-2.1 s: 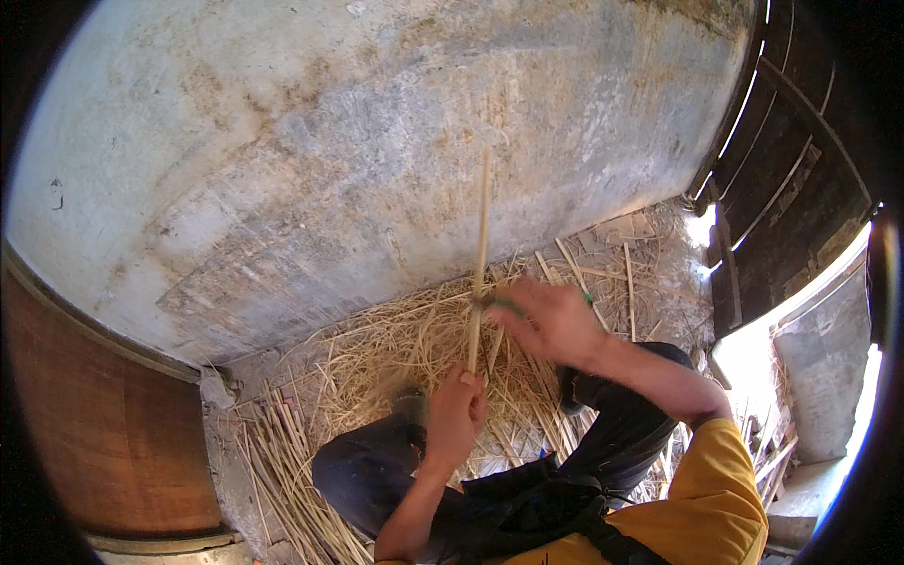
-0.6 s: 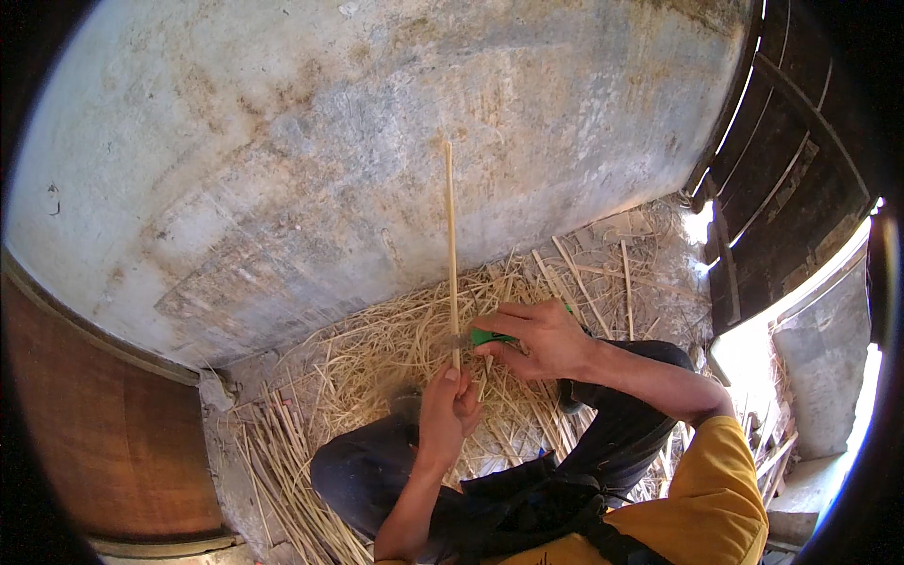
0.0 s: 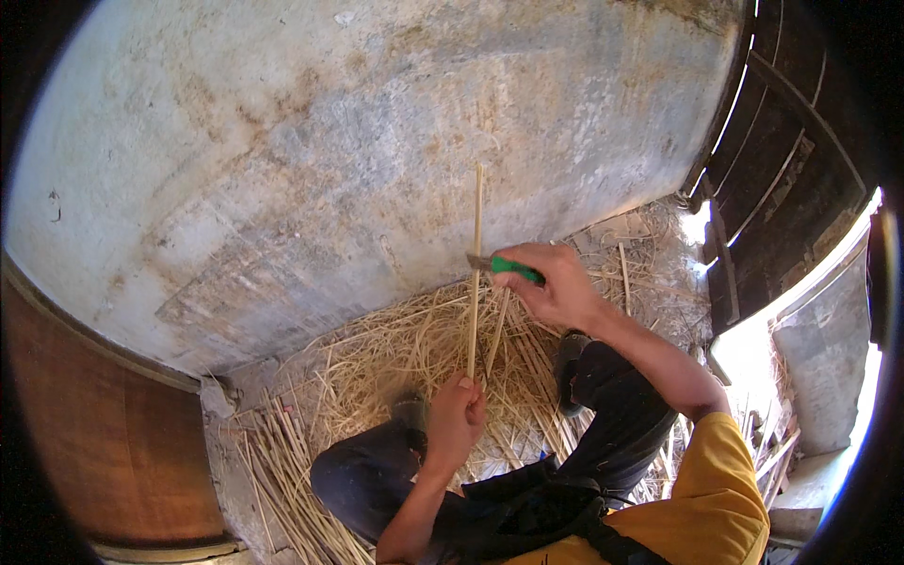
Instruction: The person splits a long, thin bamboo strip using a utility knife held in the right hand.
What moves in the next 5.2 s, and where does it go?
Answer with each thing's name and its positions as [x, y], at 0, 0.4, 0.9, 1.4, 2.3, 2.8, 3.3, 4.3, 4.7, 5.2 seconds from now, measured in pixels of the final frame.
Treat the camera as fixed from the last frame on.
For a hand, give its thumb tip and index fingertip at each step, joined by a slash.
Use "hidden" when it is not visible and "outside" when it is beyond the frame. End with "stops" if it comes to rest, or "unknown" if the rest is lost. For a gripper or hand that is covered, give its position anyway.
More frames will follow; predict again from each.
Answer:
long thin bamboo strip: [475, 275] [498, 277] [451, 261] [443, 261] [507, 279] [455, 262] [451, 261] [453, 257] [471, 280] [496, 271]
green utility knife: [514, 268] [559, 202] [495, 327] [493, 343] [571, 193] [494, 331] [492, 345] [493, 329] [507, 271] [555, 230]
left hand: [467, 379]/[472, 399] [479, 377]/[484, 398] [459, 364]/[474, 385] [449, 365]/[466, 385] [484, 376]/[500, 394] [466, 363]/[480, 379] [466, 368]/[469, 377] [458, 370]/[457, 372] [465, 376]/[461, 379] [484, 375]/[490, 385]
right hand: [503, 279]/[500, 259] [546, 203]/[549, 194] [490, 342]/[487, 318] [484, 359]/[482, 339] [559, 194]/[562, 193] [485, 345]/[488, 324] [479, 359]/[484, 341] [475, 342]/[479, 322] [496, 279]/[500, 266] [542, 210]/[531, 211]

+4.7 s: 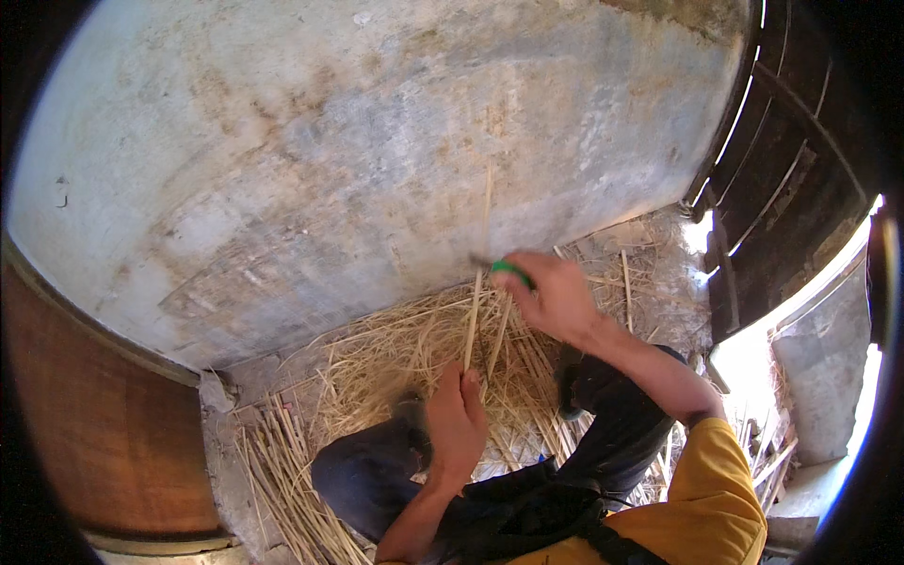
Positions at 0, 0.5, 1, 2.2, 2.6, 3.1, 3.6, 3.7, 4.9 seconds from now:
long thin bamboo strip: [479, 280] [503, 271] [501, 277] [453, 253] [446, 247] [444, 252] stops
green utility knife: [514, 271] [561, 234] [540, 268] [501, 332] [499, 336] [501, 340] [503, 341] [502, 340] [503, 328]
left hand: [470, 373]/[466, 377] [489, 373]/[494, 384] [485, 366]/[494, 378] [452, 359]/[474, 371] [449, 358]/[469, 365] [455, 360]/[467, 371] [459, 366]/[466, 376] [458, 366]/[462, 372] [454, 366]/[454, 366]
right hand: [503, 279]/[508, 267] [549, 213]/[538, 214] [530, 249]/[530, 246] [496, 351]/[491, 327] [491, 350]/[491, 332] [489, 362]/[493, 343] [487, 365]/[492, 352] [487, 363]/[491, 350] [483, 349]/[492, 342]

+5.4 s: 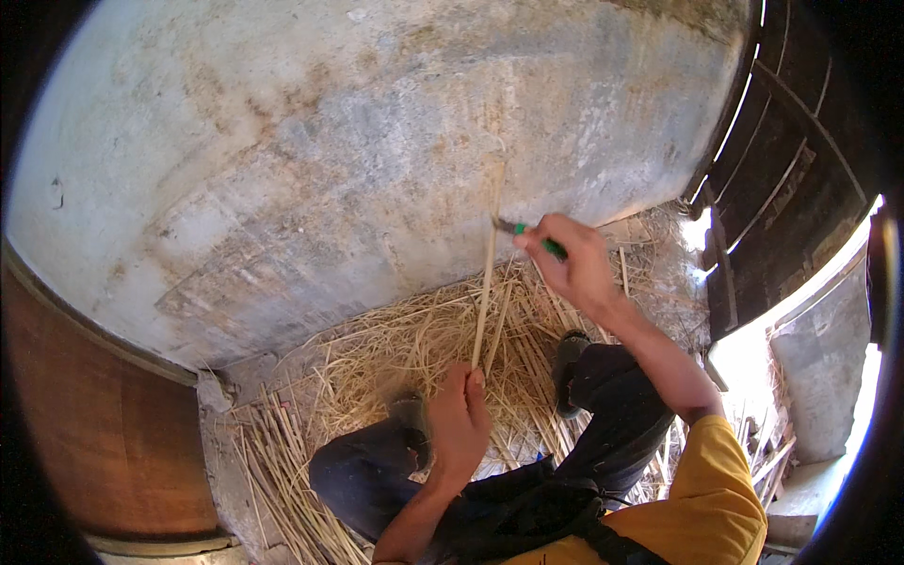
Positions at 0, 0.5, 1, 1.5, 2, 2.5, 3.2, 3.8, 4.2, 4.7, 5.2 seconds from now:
long thin bamboo strip: [489, 273] [507, 271] [513, 283] [513, 285] [526, 280] [489, 274] [445, 244] [453, 248] [462, 255] stops
green utility knife: [541, 239] [571, 212] [563, 240] [562, 245] [579, 234] [564, 235] [518, 302] [504, 341] [515, 296] [504, 338] [512, 306]
left hand: [476, 375]/[475, 375] [487, 372]/[492, 381] [486, 364]/[492, 363] [485, 371]/[499, 370] [482, 378]/[500, 372] [467, 370]/[490, 367] [446, 362]/[468, 370] [455, 368]/[459, 371] [460, 375]/[460, 370] stops
right hand: [521, 243]/[536, 241] [563, 191]/[562, 194] [531, 238]/[529, 236] [531, 242]/[526, 241] [556, 216]/[546, 215] [547, 239]/[549, 219] [507, 312]/[509, 290] [483, 366]/[477, 350] [498, 309]/[500, 298] [487, 363]/[482, 346] [494, 331]/[491, 318]

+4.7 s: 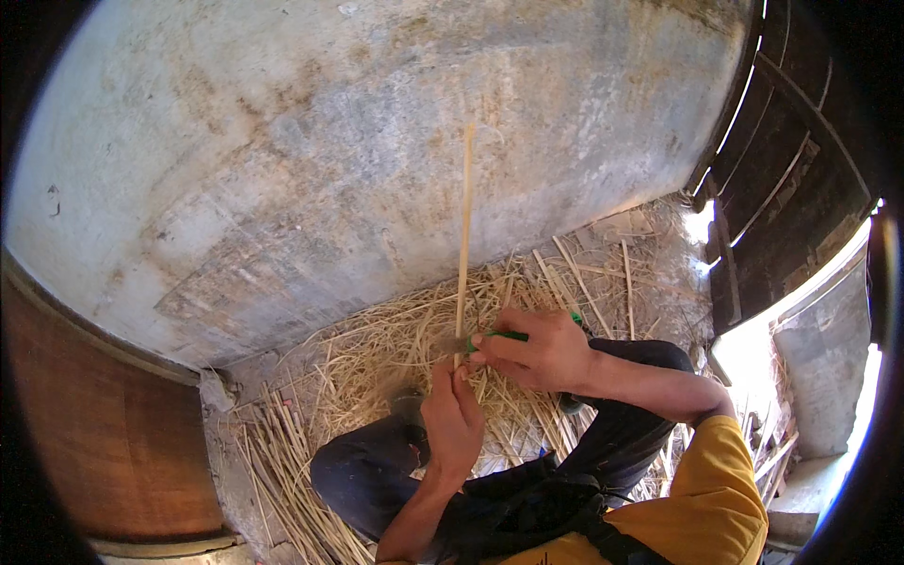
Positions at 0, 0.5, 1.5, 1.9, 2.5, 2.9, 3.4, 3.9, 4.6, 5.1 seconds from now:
long thin bamboo strip: [465, 249] [465, 252] [502, 256] [468, 254] [451, 257] [457, 256] [473, 264] [461, 251] [461, 257] [470, 267]
green utility knife: [506, 336] [514, 303] [540, 263] [522, 289] [498, 340] [501, 326] [519, 271] [506, 313] [499, 332] [518, 276]
left hand: [461, 371]/[462, 367] [462, 375]/[461, 372] [484, 365]/[498, 374] [463, 362]/[478, 370] [456, 364]/[465, 374] [458, 365]/[462, 372] [469, 371]/[469, 374] [456, 360]/[476, 371] [459, 369]/[460, 365] [463, 371]/[460, 368]
right hand: [488, 361]/[483, 344] [495, 329]/[492, 316] [503, 275]/[501, 270] [502, 297]/[501, 280] [482, 359]/[478, 334] [484, 344]/[483, 316] [502, 281]/[506, 258] [490, 326]/[490, 302] [476, 349]/[483, 326] [498, 289]/[506, 271]

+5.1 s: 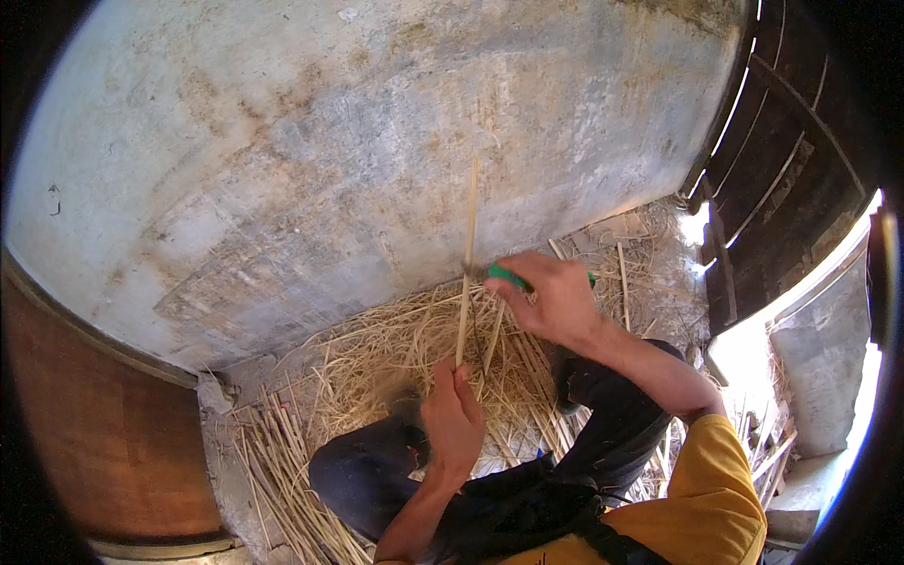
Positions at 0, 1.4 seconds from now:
green utility knife: [514, 277] [540, 249]
right hand: [495, 290]/[502, 272] [534, 257]/[536, 229]

